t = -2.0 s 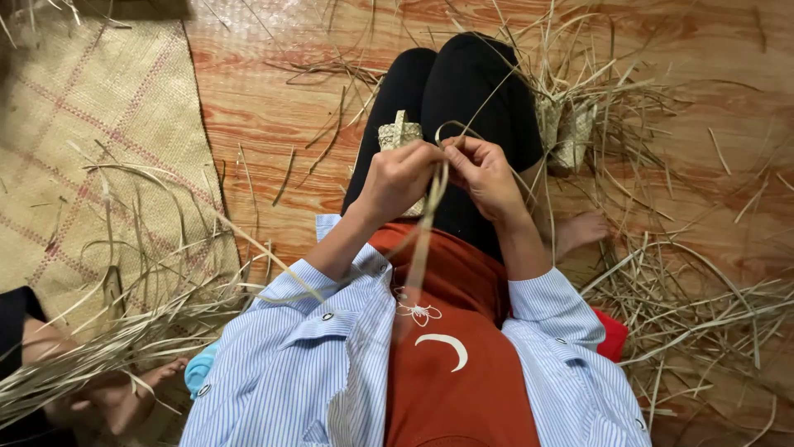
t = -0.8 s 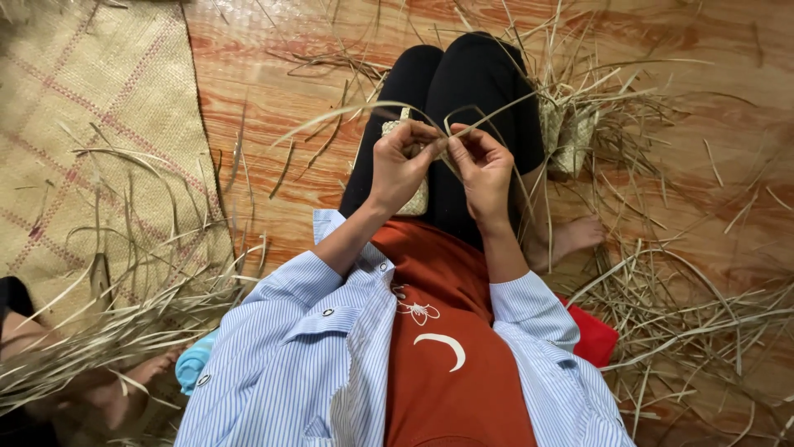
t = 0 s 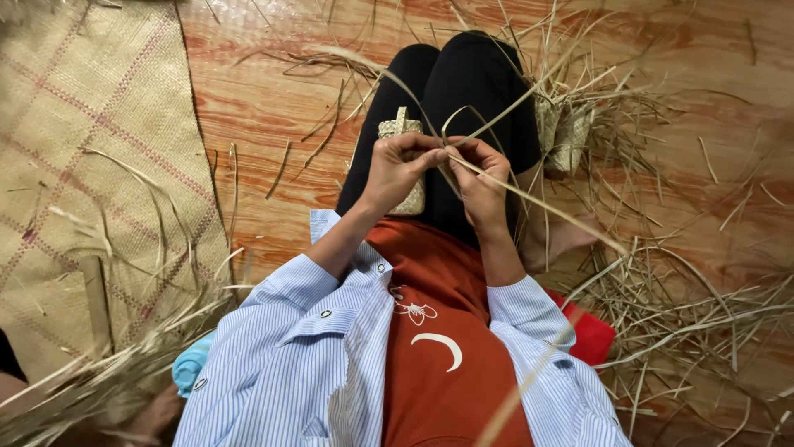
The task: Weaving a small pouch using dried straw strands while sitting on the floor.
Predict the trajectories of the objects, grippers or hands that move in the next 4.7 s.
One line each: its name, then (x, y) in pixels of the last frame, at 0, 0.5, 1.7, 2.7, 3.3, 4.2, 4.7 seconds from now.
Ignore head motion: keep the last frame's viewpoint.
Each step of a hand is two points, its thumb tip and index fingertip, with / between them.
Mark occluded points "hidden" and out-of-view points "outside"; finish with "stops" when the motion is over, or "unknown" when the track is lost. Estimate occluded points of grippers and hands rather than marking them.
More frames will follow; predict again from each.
braided straw strands: (447, 151) (435, 148) (448, 177) (436, 151) (437, 150) (434, 155) (435, 157)
left hand: (448, 154)/(444, 140) (434, 142)/(436, 146) (456, 171)/(461, 165) (434, 150)/(437, 139) (441, 145)/(439, 137) (439, 144)/(433, 140) (439, 144)/(443, 140)
right hand: (444, 147)/(445, 141) (437, 151)/(437, 149) (553, 55)/(552, 36) (712, 26)/outside (442, 141)/(444, 146) (437, 143)/(438, 151) (444, 142)/(452, 141)

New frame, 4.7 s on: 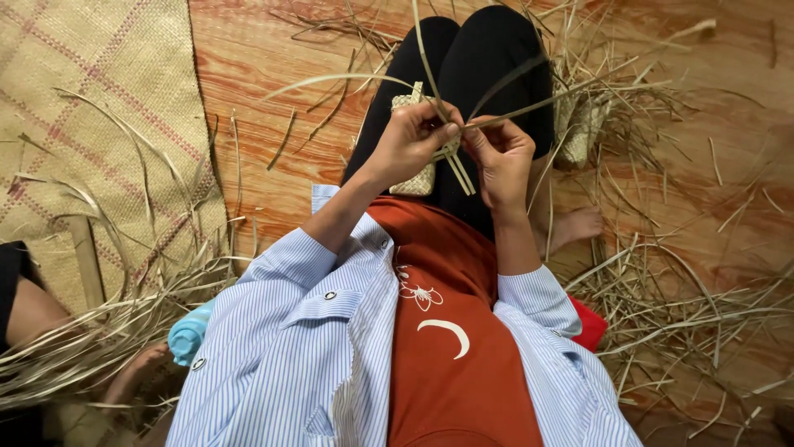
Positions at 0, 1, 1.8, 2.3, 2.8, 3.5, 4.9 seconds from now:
left hand: (460, 126)/(465, 122) (462, 130)/(460, 118) (463, 135)/(471, 131) (453, 145)/(460, 142) (457, 134)/(459, 122) stops
right hand: (464, 124)/(472, 124) (462, 127)/(459, 126) (465, 132)/(466, 127) (454, 134)/(459, 132) (457, 130)/(464, 132) (463, 128)/(477, 119) (459, 141)/(463, 139)

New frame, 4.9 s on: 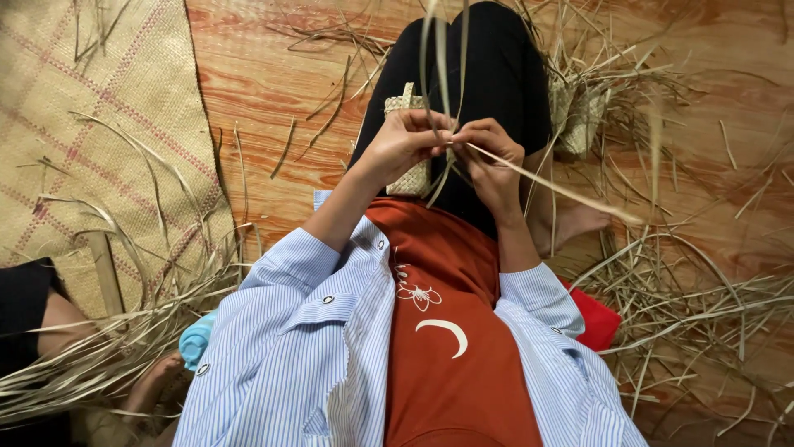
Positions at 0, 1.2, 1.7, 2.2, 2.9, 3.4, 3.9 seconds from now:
braided straw strands: (452, 145) (443, 144) (445, 136) (446, 128) (448, 126) (444, 121) (442, 123)
left hand: (453, 137)/(452, 124) (449, 134)/(443, 124) (448, 122)/(443, 112) (451, 119)/(446, 104) (445, 141)/(447, 128) (448, 132)/(447, 132) (447, 132)/(446, 135)
right hand: (451, 143)/(455, 141) (453, 135)/(454, 131) (435, 158)/(447, 147) (445, 142)/(454, 137) stops

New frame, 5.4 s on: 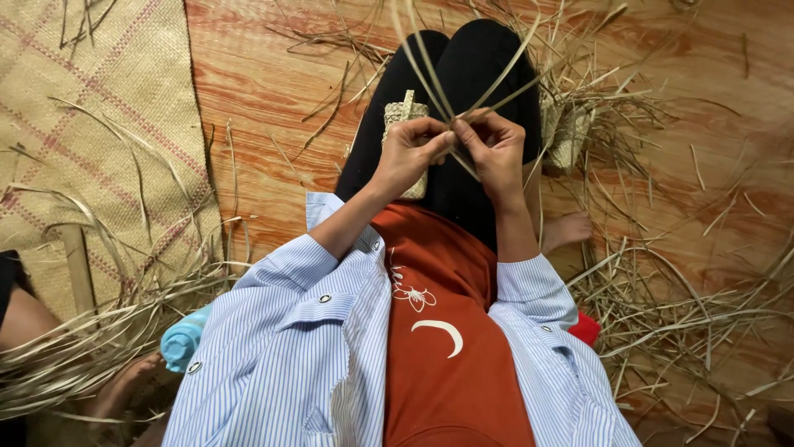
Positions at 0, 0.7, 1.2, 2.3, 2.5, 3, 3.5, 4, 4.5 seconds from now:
left hand: (453, 136)/(452, 133) (459, 129)/(455, 121) (457, 128)/(456, 124) (454, 123)/(447, 116) (446, 118)/(448, 108) (453, 123)/(453, 107) (451, 122)/(449, 116) (454, 129)/(450, 125) (460, 128)/(453, 131)

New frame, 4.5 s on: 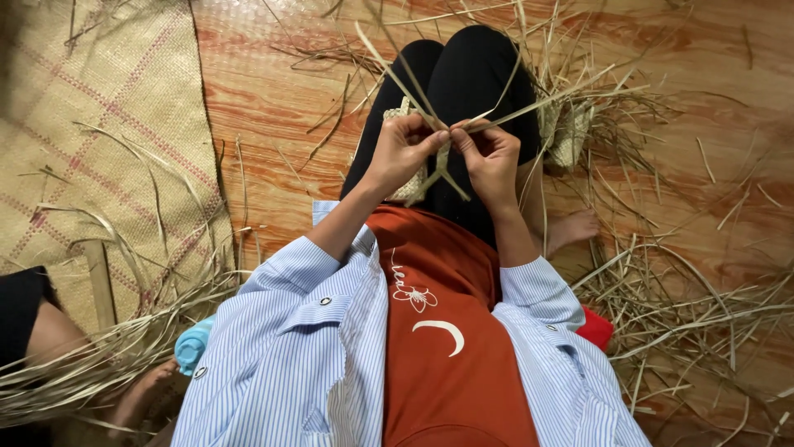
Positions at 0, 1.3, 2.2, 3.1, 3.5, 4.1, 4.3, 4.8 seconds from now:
braided straw strands: (444, 148) (444, 147) (443, 150) (444, 144) (446, 143) (436, 149) (429, 154) (444, 151)
left hand: (450, 134)/(443, 138) (443, 135)/(442, 127) (452, 142)/(453, 131) (450, 141)/(446, 133) (446, 138)/(447, 120) (441, 139)/(442, 131) (436, 144)/(433, 133) (456, 139)/(453, 131)
right hand: (449, 129)/(449, 130) (448, 130)/(445, 127) (444, 131)/(447, 129) (453, 130)/(460, 118) (439, 137)/(446, 136) (447, 128)/(445, 136) (567, 83)/(546, 91) (452, 127)/(457, 126)

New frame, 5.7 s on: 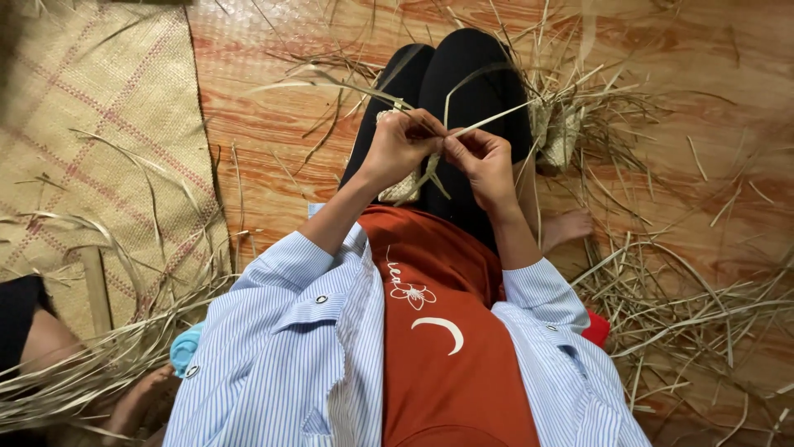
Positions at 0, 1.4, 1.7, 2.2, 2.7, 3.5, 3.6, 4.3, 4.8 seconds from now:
braided straw strands: (437, 153) (442, 155) (439, 158) (442, 150) (444, 151) (435, 145) (435, 145) (435, 147) (508, 112)
left hand: (447, 144)/(445, 134) (443, 144)/(436, 138) (443, 149)/(438, 134) (446, 138)/(444, 131) (452, 135)/(446, 127) (445, 139)/(447, 136) (443, 140)/(446, 138) (441, 132)/(434, 125) (412, 150)/(406, 120)
right hand: (443, 139)/(445, 137) (440, 140)/(444, 141) (441, 146)/(447, 150) (451, 135)/(448, 132) (454, 135)/(477, 118) (438, 150)/(446, 136) (441, 147)/(446, 135) (442, 137)/(444, 136) (532, 95)/(536, 92)

